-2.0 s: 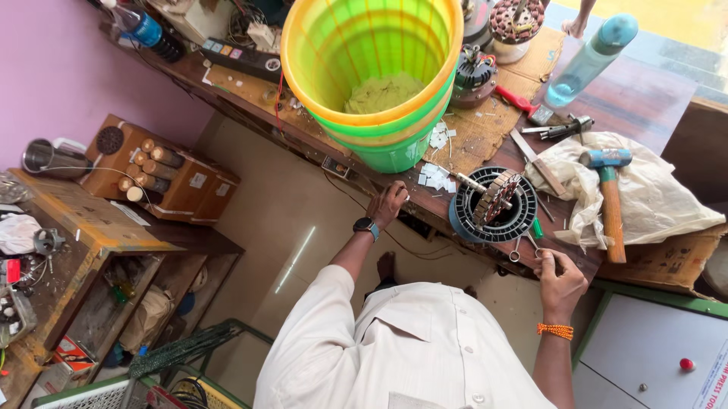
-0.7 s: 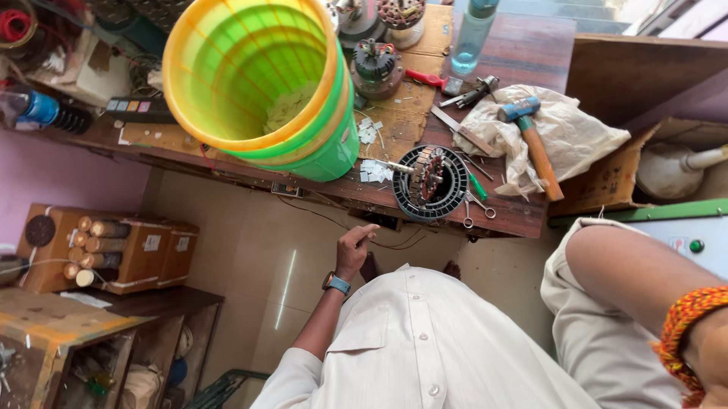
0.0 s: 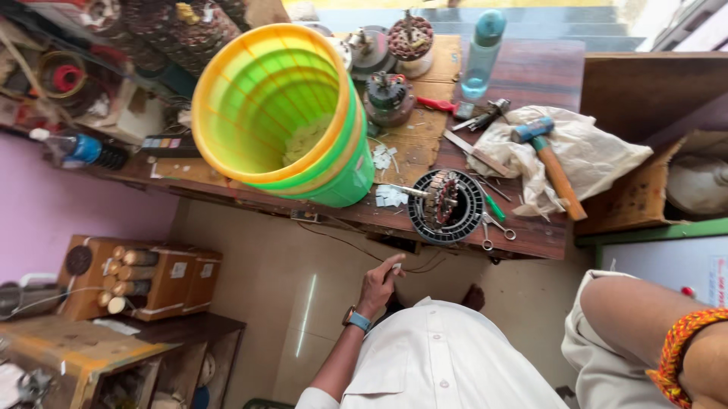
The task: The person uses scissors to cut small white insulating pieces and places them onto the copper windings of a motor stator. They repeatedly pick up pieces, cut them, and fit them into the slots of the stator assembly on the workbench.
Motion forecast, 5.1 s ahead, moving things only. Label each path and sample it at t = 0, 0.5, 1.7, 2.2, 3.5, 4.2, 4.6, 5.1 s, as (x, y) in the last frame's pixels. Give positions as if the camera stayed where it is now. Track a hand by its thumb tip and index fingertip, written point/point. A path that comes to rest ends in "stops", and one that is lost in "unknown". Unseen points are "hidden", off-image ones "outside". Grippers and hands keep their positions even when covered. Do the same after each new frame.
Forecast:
metal scissors: (486, 217) (486, 217) (486, 217) (462, 233) (380, 288) (360, 296) (313, 288) (252, 290)
small white insulating piece: (397, 267) (390, 270) (372, 246) (384, 240) (412, 233) (404, 254) (405, 240) hidden
left hand: (395, 269)/(401, 254) (392, 271)/(391, 265) (376, 247)/(378, 245) (382, 239)/(382, 231) (410, 237)/(417, 230) (398, 250)/(404, 247) (403, 240)/(413, 228) (424, 271)/(428, 259)

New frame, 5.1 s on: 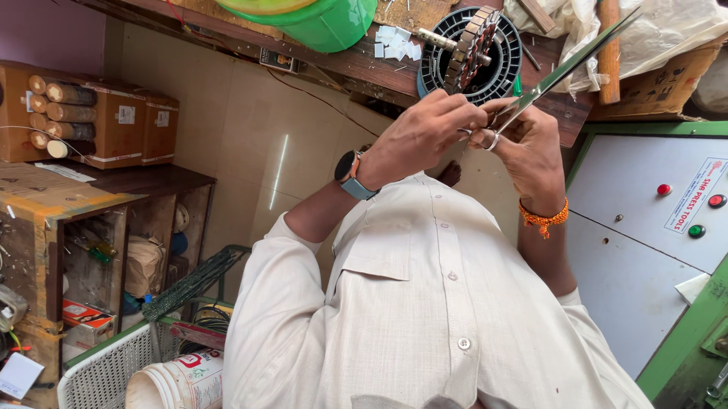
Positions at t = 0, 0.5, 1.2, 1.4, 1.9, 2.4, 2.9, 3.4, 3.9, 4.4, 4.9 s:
metal scissors: (535, 93) (545, 107) (443, 127) (446, 128) (442, 125) (437, 130) (443, 133) (549, 91) (543, 82) (463, 119) (463, 114)
small white insulating piece: hidden hidden (435, 77) (434, 71) (431, 70) (419, 81) (421, 89) (456, 84) (470, 98) (458, 75) (457, 71)
left hand: (464, 137)/(480, 122) (465, 126)/(477, 117) (434, 74)/(443, 31) (428, 69)/(440, 57) (421, 65)/(433, 54) (411, 70)/(423, 70) (414, 77)/(424, 81) (443, 79)/(453, 72) (461, 95)/(469, 84) (453, 71)/(459, 62) (453, 67)/(458, 56)
right hand: (472, 133)/(478, 114) (466, 125)/(484, 108) (447, 212)/(414, 173) (444, 202)/(419, 170) (433, 192)/(422, 171) (436, 195)/(429, 178) (450, 195)/(446, 179) (473, 112)/(485, 81) (476, 114)/(483, 95) (446, 187)/(436, 155) (447, 183)/(441, 155)

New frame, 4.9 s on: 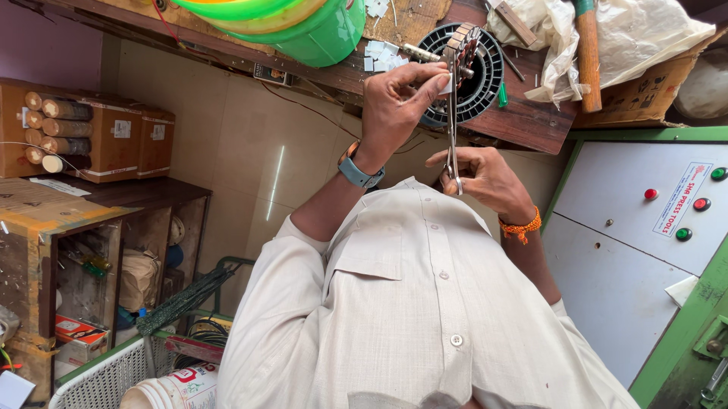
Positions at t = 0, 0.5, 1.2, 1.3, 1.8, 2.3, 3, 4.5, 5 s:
metal scissors: (453, 125) (452, 126) (472, 128) (506, 103) (520, 88) (513, 94) stops
small white insulating piece: (446, 83) (444, 81) (441, 72) (436, 67) (448, 113) (456, 108) (433, 122) (426, 94) (421, 101)
left hand: (442, 78)/(447, 68) (440, 77)/(445, 68) (438, 69)/(443, 66) (427, 65)/(434, 60) (442, 113)/(443, 108) (451, 110)/(449, 103) (429, 123)/(432, 116) (426, 95)/(417, 100) (419, 101)/(410, 106)
right hand: (438, 193)/(431, 166) (444, 189)/(431, 161) (450, 175)/(448, 165) (476, 149)/(467, 135) (526, 119)/(529, 105) (460, 110)/(458, 103) (435, 127)/(437, 123) (433, 91)/(439, 81) (428, 101)/(431, 90)

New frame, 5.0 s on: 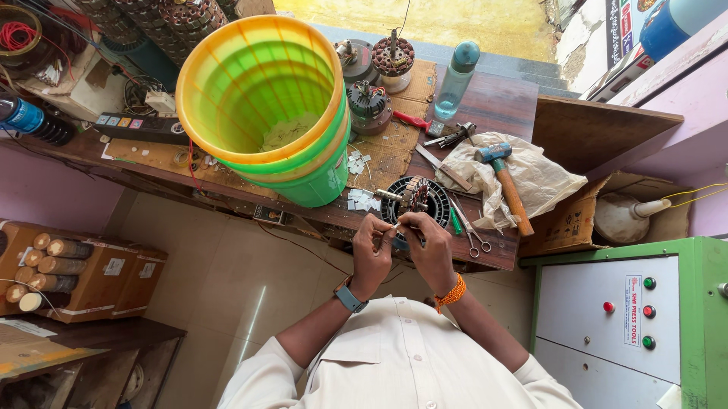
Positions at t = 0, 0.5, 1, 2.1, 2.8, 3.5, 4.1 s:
small white insulating piece: (397, 227) (411, 227) (406, 238) (417, 223) (415, 211) (412, 200) (411, 197)
left hand: (395, 228)/(388, 231) (413, 235)/(408, 219) (405, 244)/(401, 241) (416, 231)/(403, 209) (410, 218)/(404, 193) (408, 218)/(397, 189) (408, 216)/(398, 187)
right hand: (402, 227)/(403, 219) (415, 223)/(413, 222) (410, 238)/(415, 239) (421, 224)/(424, 224) (414, 205)/(418, 206) (416, 203)/(422, 196) (415, 200)/(418, 196)

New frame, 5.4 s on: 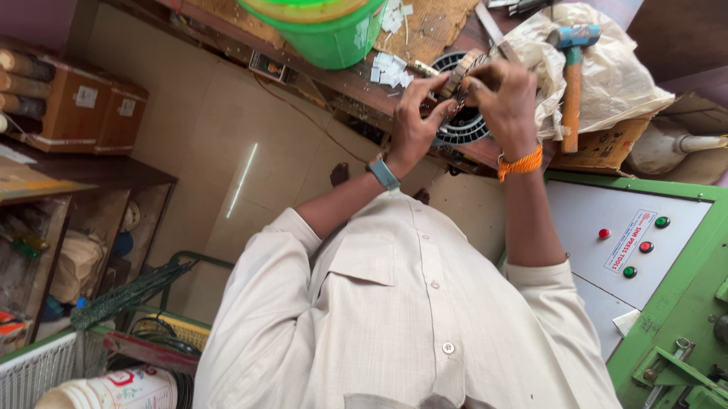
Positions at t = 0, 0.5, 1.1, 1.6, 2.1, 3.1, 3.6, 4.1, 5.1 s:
metal scissors: (510, 135) (510, 135) (510, 135) (510, 135) (510, 135) (510, 135) (510, 135) (510, 135) (464, 162)
copper-wound stator with shaft: (460, 80) (476, 91) (462, 73) (454, 79) stops
small white insulating piece: hidden hidden hidden hidden hidden (413, 152) (429, 143) (439, 136) (466, 118)
left hand: (454, 101)/(447, 68) (479, 122)/(479, 97) (451, 98)/(446, 69) (420, 91)/(423, 73) (372, 60)/(365, 43) (407, 153)/(406, 142) (434, 149)/(436, 144) (425, 156)/(434, 155) (464, 117)/(464, 100)
right hand: (469, 75)/(469, 73) (495, 128)/(499, 105) (461, 102)/(472, 70) (454, 113)/(463, 84) (486, 173)/(481, 164) (417, 156)/(412, 149) (431, 150)/(441, 146) (510, 158)/(512, 161) (453, 223)/(420, 181)

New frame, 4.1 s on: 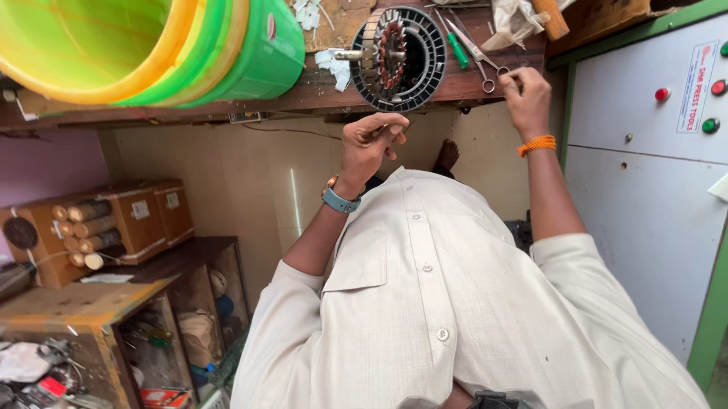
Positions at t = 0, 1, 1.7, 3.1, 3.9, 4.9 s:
metal scissors: (475, 52) (420, 123) (400, 109) (403, 130) (489, 55) (443, 68)
small white insulating piece: (398, 102) (404, 76) (383, 73) (376, 97) hidden hidden
left hand: (398, 127)/(405, 122) (400, 76)/(393, 59) (379, 75)/(387, 58) (365, 88)/(375, 81) (392, 117)/(406, 93) (416, 117)/(417, 112)
right hand: (500, 74)/(505, 75) (436, 189)/(398, 158) (405, 177)/(391, 154) (421, 188)/(407, 176) (437, 114)/(430, 81) (416, 118)/(421, 102)

